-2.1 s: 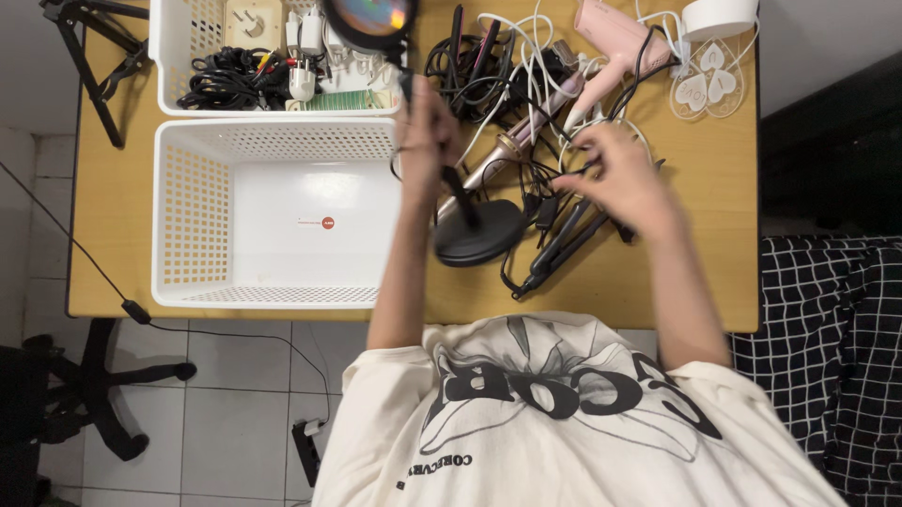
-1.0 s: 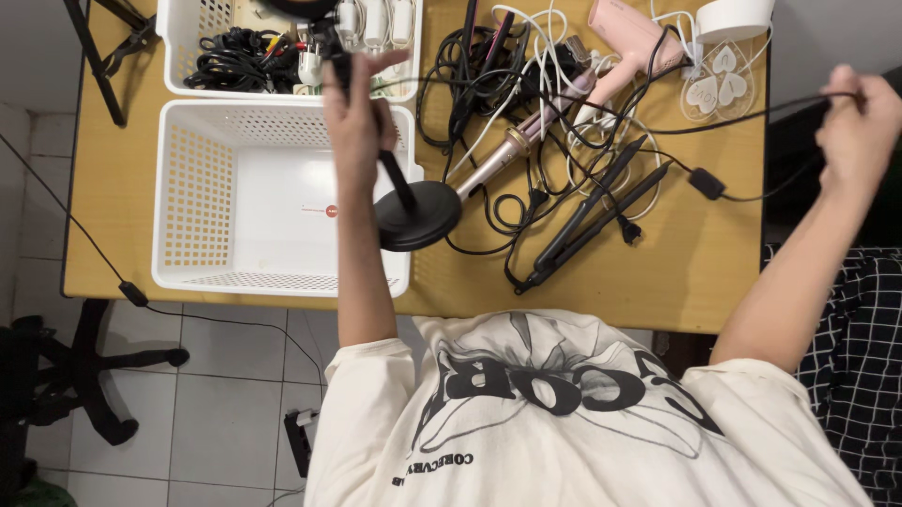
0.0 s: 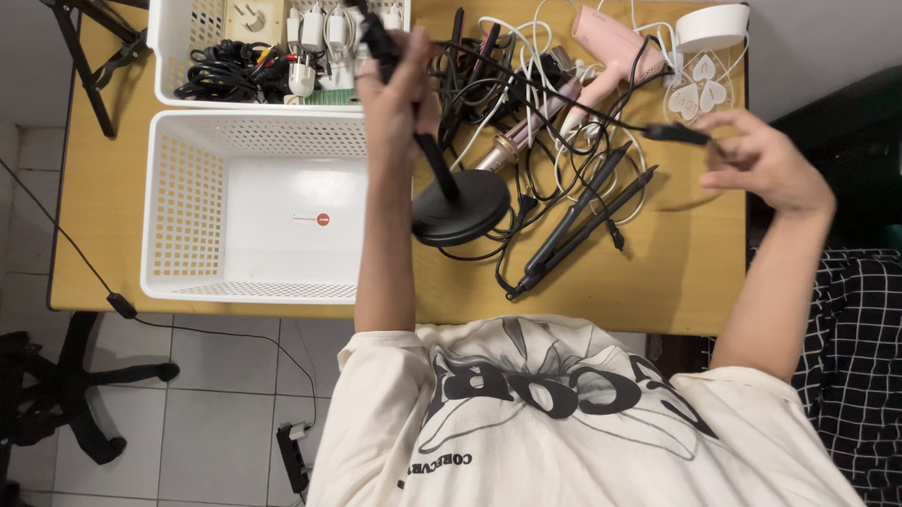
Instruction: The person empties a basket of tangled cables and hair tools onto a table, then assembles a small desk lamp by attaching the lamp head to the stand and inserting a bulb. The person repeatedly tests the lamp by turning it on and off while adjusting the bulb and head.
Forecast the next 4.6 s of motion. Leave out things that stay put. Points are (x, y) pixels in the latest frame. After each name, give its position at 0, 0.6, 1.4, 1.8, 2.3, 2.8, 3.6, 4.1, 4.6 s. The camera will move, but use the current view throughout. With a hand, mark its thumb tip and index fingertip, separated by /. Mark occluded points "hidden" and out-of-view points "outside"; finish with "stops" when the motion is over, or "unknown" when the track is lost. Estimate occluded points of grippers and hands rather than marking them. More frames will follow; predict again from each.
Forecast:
black desk lamp with round base: (411, 113) (429, 110) (527, 129) (552, 152) (574, 150) (564, 137) (519, 94) (582, 113) (525, 97)
black lamp cord with inline switch: (662, 132) (746, 112) (596, 147) (556, 193) (566, 182) (563, 186) (590, 156) (591, 166) (649, 121)
left hand: (416, 35)/(427, 59) (428, 33)/(434, 50) (528, 79)/(543, 89) (572, 136)/(564, 109) (488, 90)/(467, 34) (473, 121)/(455, 64) (428, 113)/(391, 70) (450, 117)/(431, 67) (440, 103)/(400, 51)
right hand: (701, 181)/(704, 136) (831, 83)/(833, 88) (587, 189)/(590, 164) (562, 187)/(573, 166) (605, 180)/(608, 154) (593, 156)/(593, 136) (642, 144)/(645, 131) (622, 136)/(630, 121) (663, 124)/(678, 110)

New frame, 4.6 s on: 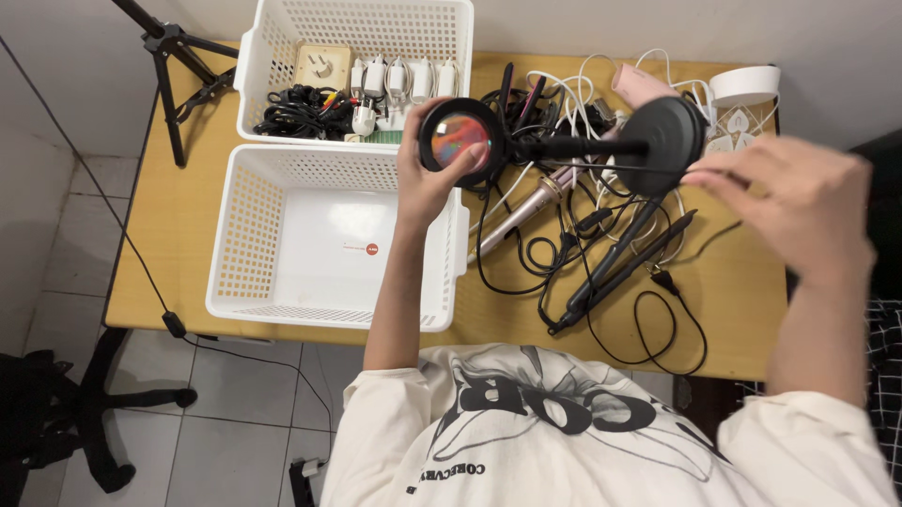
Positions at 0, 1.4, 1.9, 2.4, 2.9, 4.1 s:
black desk lamp with round base: (561, 146) (641, 205) (591, 118) (564, 105) (586, 185) (649, 208)
black lamp cord with inline switch: (676, 175) (587, 167) (567, 210) (628, 198) (673, 130) (598, 180)
left hand: (483, 147)/(450, 101) (501, 173)/(498, 127) (487, 142)/(453, 102) (466, 134)/(424, 93) (501, 167)/(480, 111) (519, 168)/(513, 126)
right hand: (691, 178)/(705, 167) (596, 127)/(587, 136) (565, 232)/(563, 209) (649, 214)/(656, 200) (705, 120)/(705, 106) (601, 169)/(588, 179)

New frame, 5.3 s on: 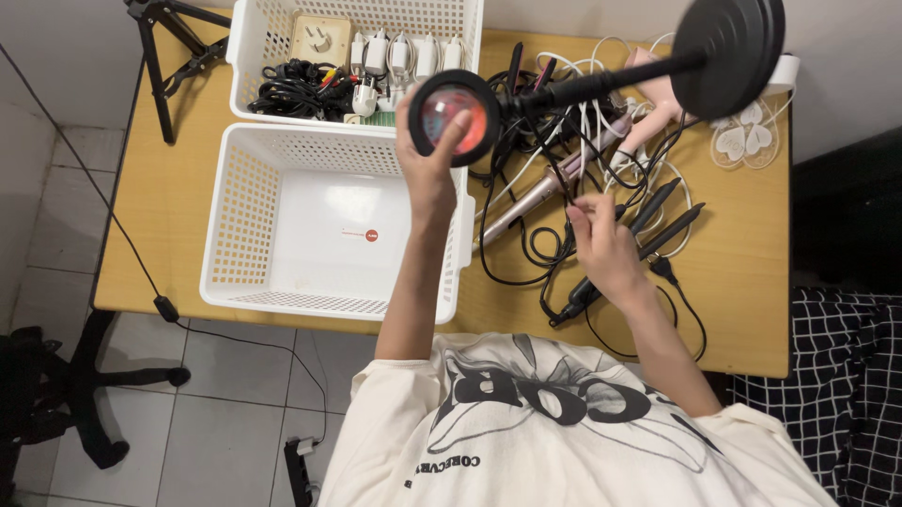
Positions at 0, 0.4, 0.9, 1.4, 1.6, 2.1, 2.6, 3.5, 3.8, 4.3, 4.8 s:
black desk lamp with round base: (585, 89) (565, 117) (623, 209) (624, 171) (624, 155) (636, 152) (657, 155) (677, 212) (669, 186) (591, 74) (585, 140)
black lamp cord with inline switch: (571, 200) (626, 190) (648, 128) (588, 205) (595, 195) (596, 204) (599, 200) (603, 173) (599, 197) (593, 201) (670, 143)
left hand: (468, 117)/(434, 82) (476, 126)/(438, 83) (511, 165)/(504, 107) (510, 152)/(493, 105) (502, 148)/(484, 101) (533, 155)/(503, 80) (550, 195)/(560, 123) (552, 229)/(580, 163) (548, 218)/(569, 147) (503, 146)/(490, 81) (493, 155)/(523, 112)
right hand: (573, 208)/(583, 203) (645, 198)/(650, 208) (669, 98)/(663, 117) (591, 196)/(582, 155) (612, 196)/(615, 129) (641, 155)/(610, 141) (647, 167)/(625, 141) (610, 159)/(605, 154) (612, 170)/(605, 168) (600, 214)/(608, 201) (705, 133)/(717, 150)

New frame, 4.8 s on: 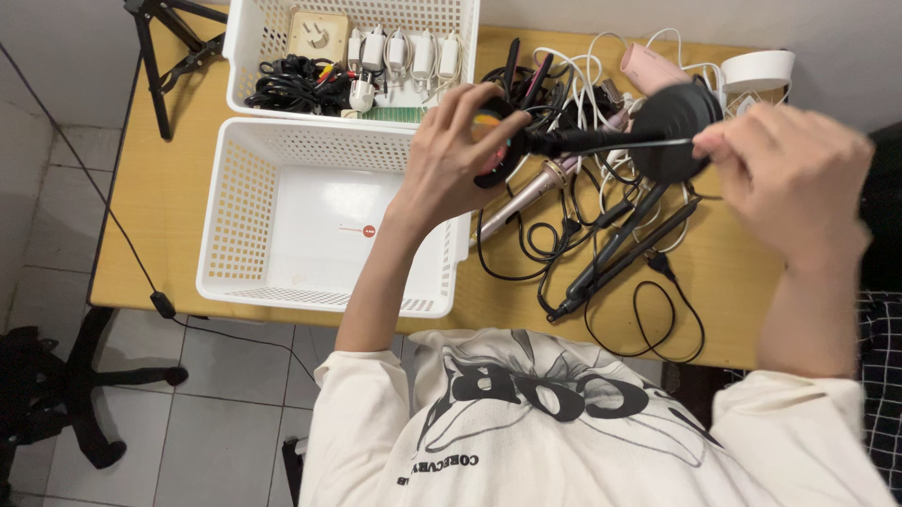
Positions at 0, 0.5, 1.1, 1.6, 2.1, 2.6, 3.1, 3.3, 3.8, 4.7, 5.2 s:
black desk lamp with round base: (585, 139) (639, 210) (649, 210) (662, 218) (664, 201) (599, 101) (582, 81) (594, 113) (617, 190) (648, 246) (653, 250)
black lamp cord with inline switch: (669, 142) (654, 145) (615, 179) (603, 179) (600, 201) (577, 202) (631, 191) (664, 158) (681, 132) (628, 197) (632, 195)
left hand: (494, 154)/(524, 112) (523, 211)/(551, 151) (525, 221)/(551, 153) (535, 222)/(567, 157) (537, 219)/(564, 149) (514, 162)/(508, 95) (500, 148)/(492, 83) (509, 154)/(520, 98) (514, 204)/(540, 143) (526, 238)/(568, 176) (526, 241)/(575, 181)
right hand: (704, 132)/(716, 149) (667, 110)/(654, 113) (619, 171)/(611, 173) (612, 165)/(606, 169) (599, 162)/(588, 169) (570, 212)/(585, 197) (648, 203)/(665, 203) (684, 168)/(716, 164) (719, 116)/(731, 99) (633, 198)/(627, 193) (646, 171)/(644, 193)

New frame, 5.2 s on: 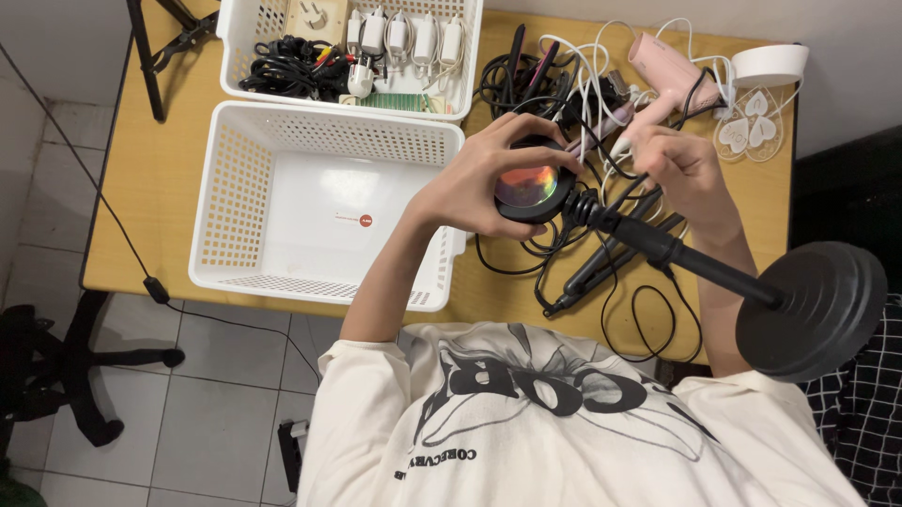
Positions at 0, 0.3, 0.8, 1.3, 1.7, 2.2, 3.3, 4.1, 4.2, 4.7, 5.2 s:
black desk lamp with round base: (655, 244) (661, 238) (658, 171) (668, 154) (672, 146) (613, 79) outside (598, 15) (610, 44) (609, 87) (555, 26)
black lamp cord with inline switch: (634, 186) (604, 189) (596, 202) (601, 194) (602, 196) (601, 185) (626, 187) (589, 171) (586, 161) (561, 157) (603, 180)
left hand: (525, 233)/(576, 171) (533, 230)/(578, 163) (536, 204)/(559, 130) (556, 191)/(572, 129) (582, 173)/(579, 130) (529, 127)/(513, 90) (382, 12)/outside (512, 75)/(491, 37) (525, 97)/(506, 57) (532, 133)/(510, 90) (486, 83)/(457, 46)
right hand: (650, 161)/(647, 184) (610, 166)/(607, 184) (602, 185)/(588, 189) (630, 159)/(612, 196) (635, 153)/(608, 183) (592, 192)/(601, 178) (670, 221)/(677, 217) (589, 138)/(589, 103) (564, 104)/(566, 59) (559, 138)/(553, 131) (625, 199)/(621, 204)

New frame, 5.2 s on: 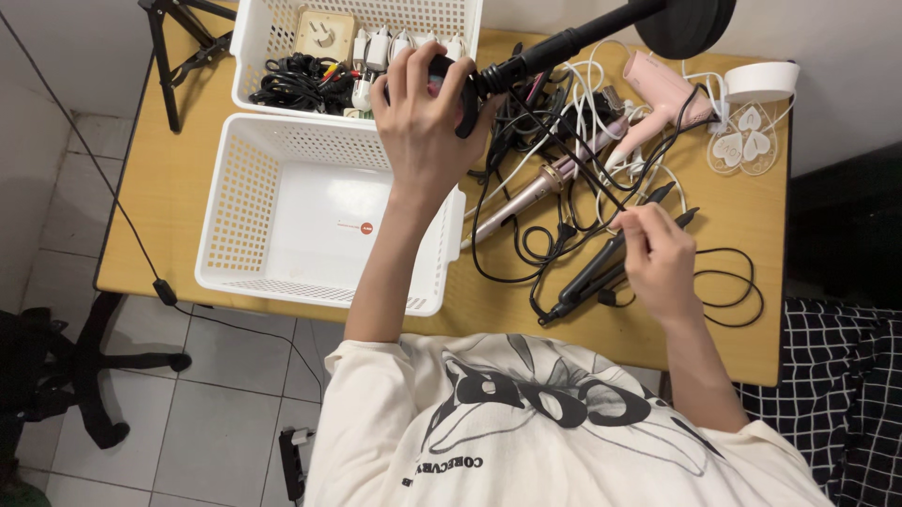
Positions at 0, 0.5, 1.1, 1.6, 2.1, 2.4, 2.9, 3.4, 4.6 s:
black desk lamp with round base: (561, 48) (577, 57) (599, 159) (650, 200) (653, 208) (653, 201) (659, 211) (643, 164) (633, 127)
black lamp cord with inline switch: (606, 194) (639, 184) (716, 110) (616, 157) (613, 177) (602, 163) (614, 168) (589, 219) (593, 216)
left hand: (494, 100)/(467, 65) (511, 104)/(487, 71) (539, 159)/(546, 130) (555, 192)/(556, 151) (562, 205)/(560, 164) (566, 203)/(564, 161) (571, 208)/(573, 167) (563, 182)/(555, 143) (559, 153)/(574, 117)
right hand: (627, 213)/(624, 218) (658, 201)/(668, 206) (753, 87)/(754, 82) (620, 127)/(617, 140) (632, 167)/(628, 160) (612, 149)/(613, 146) (634, 143)/(624, 147) (582, 175)/(572, 181) (598, 156)/(588, 171)

